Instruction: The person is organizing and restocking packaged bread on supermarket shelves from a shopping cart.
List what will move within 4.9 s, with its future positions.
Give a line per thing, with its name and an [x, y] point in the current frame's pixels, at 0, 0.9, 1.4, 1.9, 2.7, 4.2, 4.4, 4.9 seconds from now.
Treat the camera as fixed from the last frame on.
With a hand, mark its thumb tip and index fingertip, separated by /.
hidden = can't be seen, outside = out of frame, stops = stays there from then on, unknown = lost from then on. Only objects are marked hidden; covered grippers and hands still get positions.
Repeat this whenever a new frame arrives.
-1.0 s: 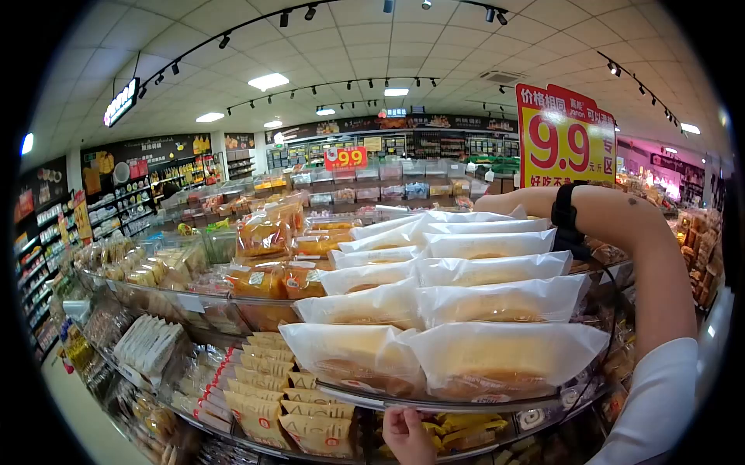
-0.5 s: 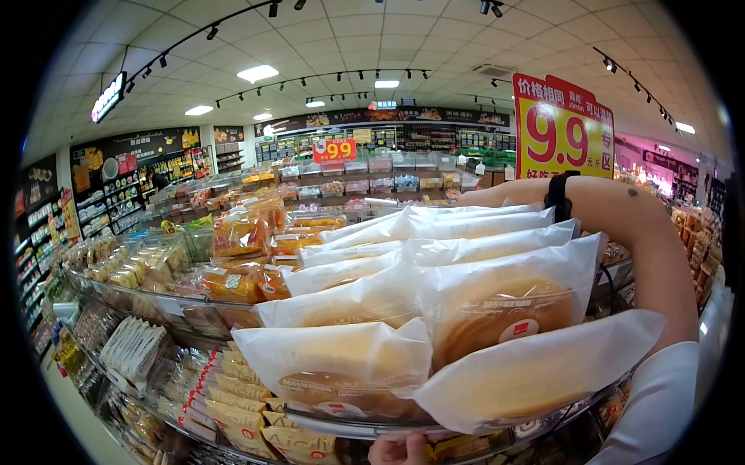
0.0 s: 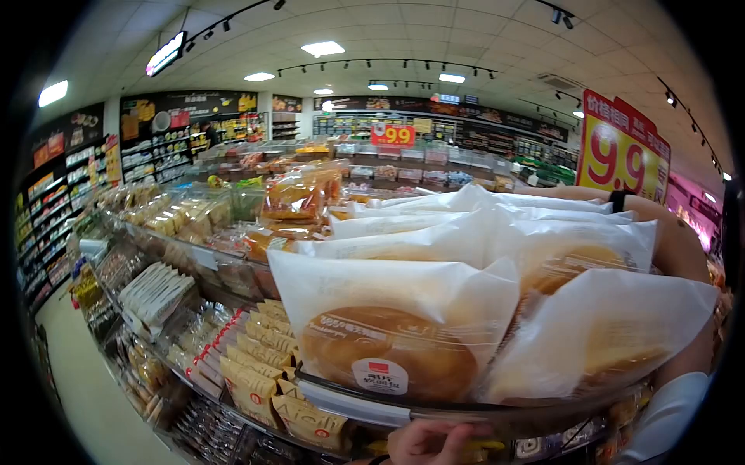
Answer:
clear plastic bin of white-wrapped round breads: [471, 320] [493, 319] [508, 307] [486, 300] [518, 297] [473, 281] [476, 278] [480, 277]
left hand: [456, 428]/[454, 421] [521, 452]/[512, 430] [535, 427]/[529, 407] [486, 345]/[482, 350] [488, 318]/[483, 322] [464, 359]/[454, 349] [458, 356]/[443, 343] [464, 358]/[458, 341]
right hand: [551, 206]/[539, 208] [560, 199]/[553, 203] [559, 204]/[553, 208] [517, 220]/[516, 223] [553, 339]/[557, 315] [496, 301]/[496, 282] [501, 299]/[499, 279] [503, 295]/[501, 277]

